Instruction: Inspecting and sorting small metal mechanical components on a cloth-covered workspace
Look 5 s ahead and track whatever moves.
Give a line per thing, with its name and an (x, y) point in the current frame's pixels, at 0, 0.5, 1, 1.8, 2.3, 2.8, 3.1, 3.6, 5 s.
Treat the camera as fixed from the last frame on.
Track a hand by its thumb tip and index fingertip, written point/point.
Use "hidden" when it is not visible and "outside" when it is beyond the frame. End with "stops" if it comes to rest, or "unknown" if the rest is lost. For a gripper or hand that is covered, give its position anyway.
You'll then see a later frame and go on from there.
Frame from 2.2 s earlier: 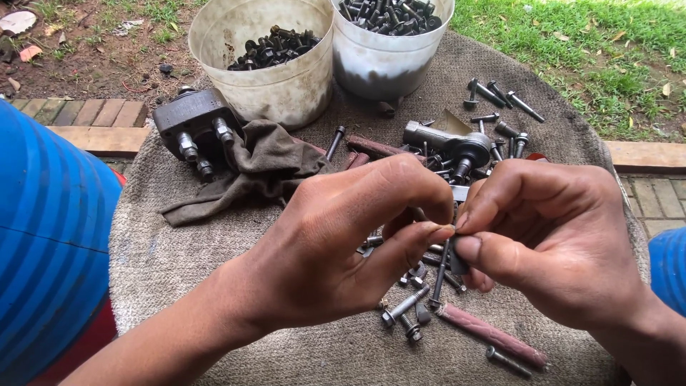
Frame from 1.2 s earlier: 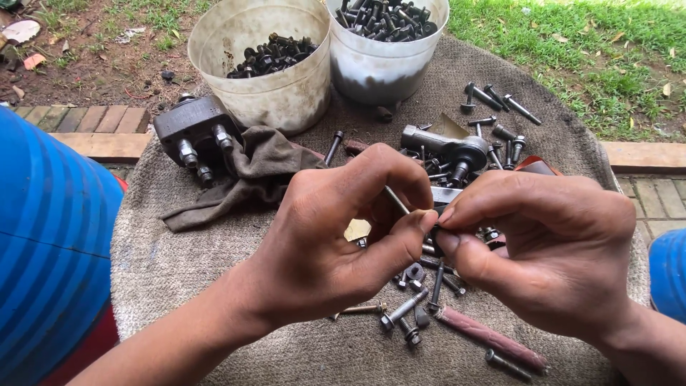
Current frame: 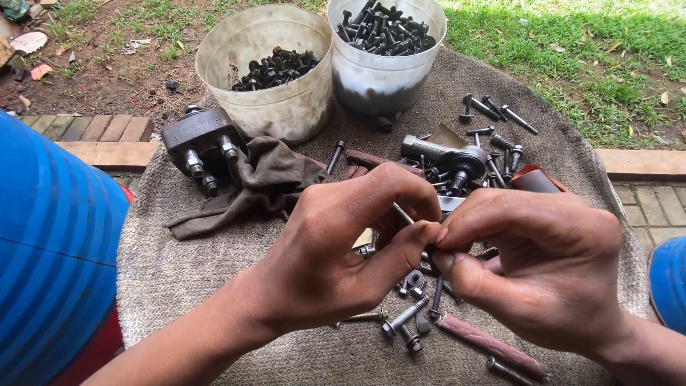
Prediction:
right hand: (435, 249)/(439, 242) (444, 245)/(452, 233) (441, 244)/(448, 236) (439, 247)/(448, 236) (441, 250)/(449, 238) (442, 248)/(452, 240) (437, 254)/(446, 246) (439, 250)/(449, 239) (439, 257)/(448, 246)

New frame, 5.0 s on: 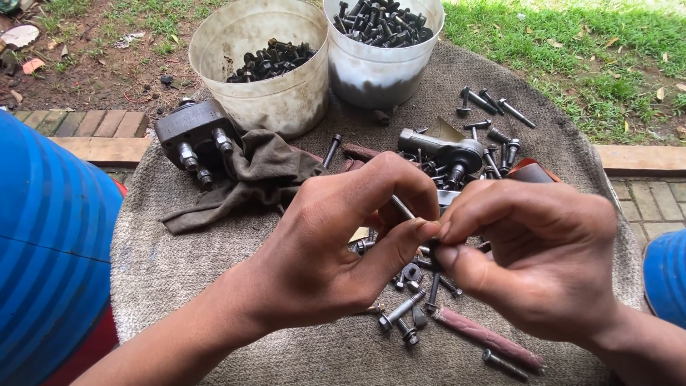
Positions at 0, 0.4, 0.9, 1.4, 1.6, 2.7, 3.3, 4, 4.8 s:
small gray sandpaper piece: (435, 254) (449, 245) (442, 259) (446, 245) (449, 250) (438, 259) (436, 264) (437, 269) (439, 259)
left hand: (433, 224)/(428, 217) (435, 227)/(427, 218) (438, 232)/(432, 226) (432, 227)/(429, 214) (433, 222)/(426, 200) (433, 230)/(432, 218) (431, 228)/(429, 214) (436, 233)/(435, 222) (434, 227)/(432, 216)
right hand: (436, 249)/(445, 238) (453, 234)/(464, 228) (445, 249)/(454, 243) (449, 237)/(460, 229) (453, 243)/(463, 232) (439, 251)/(447, 240) (442, 255)/(451, 246) (437, 261)/(444, 251) (440, 246)/(450, 239)

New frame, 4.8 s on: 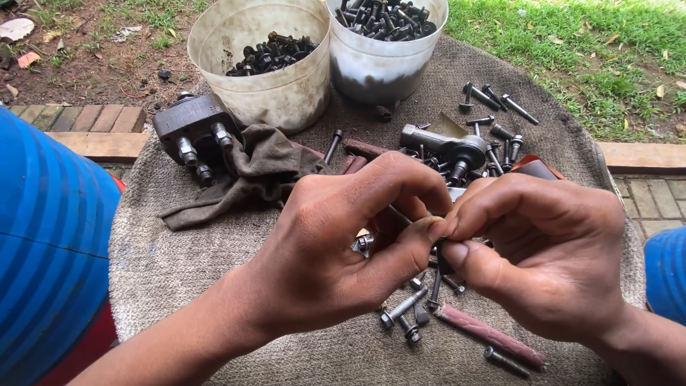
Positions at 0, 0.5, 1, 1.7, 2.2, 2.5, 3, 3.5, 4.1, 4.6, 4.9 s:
small gray sandpaper piece: (443, 256) (439, 259) (438, 262) (438, 258) (438, 264) (438, 260) (437, 263) (434, 270) (434, 267) (435, 261) (435, 269)
right hand: (444, 243)/(453, 236) (444, 252)/(452, 239) (438, 254)/(449, 246) (438, 250)/(446, 241) (439, 256)/(448, 248) (440, 255)/(446, 245) (436, 250)/(450, 248) (434, 254)/(446, 258) (439, 247)/(442, 250) (445, 242)/(443, 245) (432, 247)/(442, 255)

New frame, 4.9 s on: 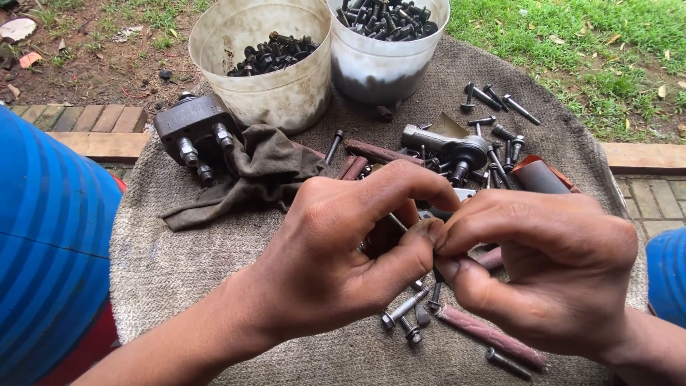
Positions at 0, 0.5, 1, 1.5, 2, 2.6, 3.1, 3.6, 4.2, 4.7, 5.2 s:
long steel bolt: (403, 226) (403, 225) (399, 224) (397, 223) (400, 226) (391, 211) (392, 221) hidden hidden (394, 210) (389, 206)
small gray sandpaper piece: (437, 270) (455, 244) (435, 257) (430, 263) (435, 263) (444, 226) (440, 240) (450, 242) (461, 225) (474, 182) (438, 230)
left hand: (434, 229)/(447, 210) (438, 228)/(450, 205) (430, 224)/(449, 207) (423, 222)/(440, 214) (437, 228)/(448, 211) (428, 205)/(438, 185) (427, 208)/(439, 188) (441, 221)/(451, 198) (449, 233)/(458, 177) (436, 199)/(450, 158) (420, 200)/(445, 154)
right hand: (434, 249)/(444, 256) (465, 229)/(472, 216) (440, 247)/(443, 244) (433, 249)/(441, 246) (437, 245)/(447, 252) (439, 231)/(457, 219) (433, 295)/(444, 245) (457, 322)/(460, 257) (448, 301)/(453, 254) (471, 208)/(472, 198) (439, 257)/(445, 214)

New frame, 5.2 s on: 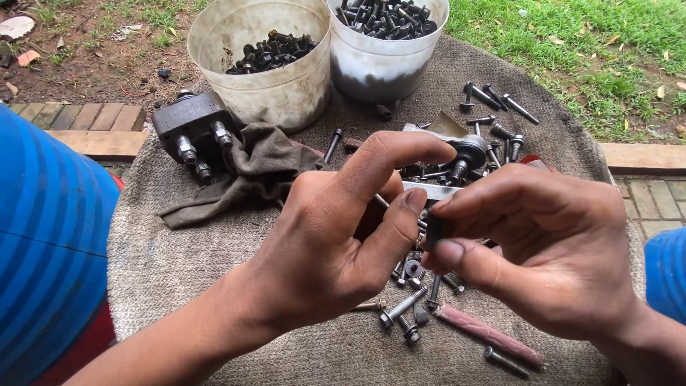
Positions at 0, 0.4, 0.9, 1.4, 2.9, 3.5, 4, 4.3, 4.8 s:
small gray sandpaper piece: (436, 228) (434, 232) (438, 225) (437, 227) (447, 217) (440, 215) (442, 253) (436, 266) (437, 262)
left hand: (417, 198)/(443, 152) (425, 206)/(454, 162) (432, 209)/(457, 157) (428, 210)/(453, 162) (431, 213)/(447, 167) (428, 206)/(445, 164) (424, 199)/(437, 152) (428, 205)/(442, 158) (428, 203)/(440, 157)
right hand: (437, 256)/(443, 213) (434, 252)/(442, 220) (436, 240)/(449, 217) (432, 248)/(448, 222) (444, 240)/(463, 213) (442, 245)/(459, 201) (442, 276)/(455, 253) (488, 320)/(443, 274) (503, 320)/(444, 268)

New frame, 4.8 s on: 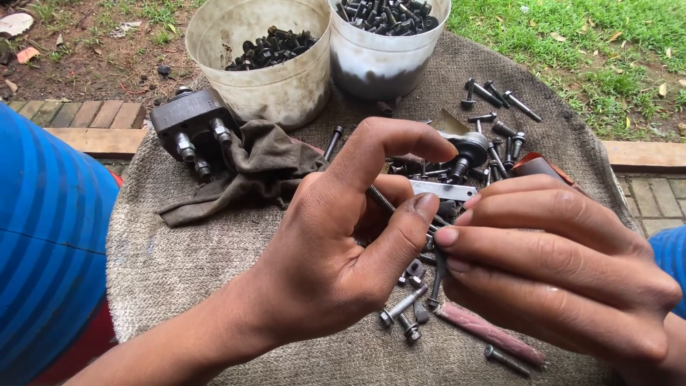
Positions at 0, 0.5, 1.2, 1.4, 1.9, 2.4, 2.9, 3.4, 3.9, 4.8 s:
long steel bolt: (391, 208) (392, 208) (391, 211) (390, 212) (395, 210) (406, 216) (409, 222) (407, 218) (409, 218) hidden
small gray sandpaper piece: (441, 263) (438, 265) (438, 276) (442, 245) (448, 237) (442, 256) (443, 261) (443, 252) (449, 249) hidden
left hand: (432, 204)/(444, 157) (433, 205)/(445, 159) (437, 206)/(447, 162) (438, 213)/(446, 159) (439, 211)/(448, 164) (451, 223)/(459, 165) (444, 227)/(464, 177) (449, 221)/(463, 173) (448, 220)/(465, 177) (449, 232)/(472, 190)
right hand: (507, 322)/(447, 269) (483, 325)/(442, 270) (460, 307)/(454, 275) (445, 258)/(455, 240) (451, 257)/(464, 225) (447, 254)/(456, 237) (446, 254)/(456, 242) (447, 251)/(460, 236) (453, 243)/(466, 230) (430, 236)/(445, 232)

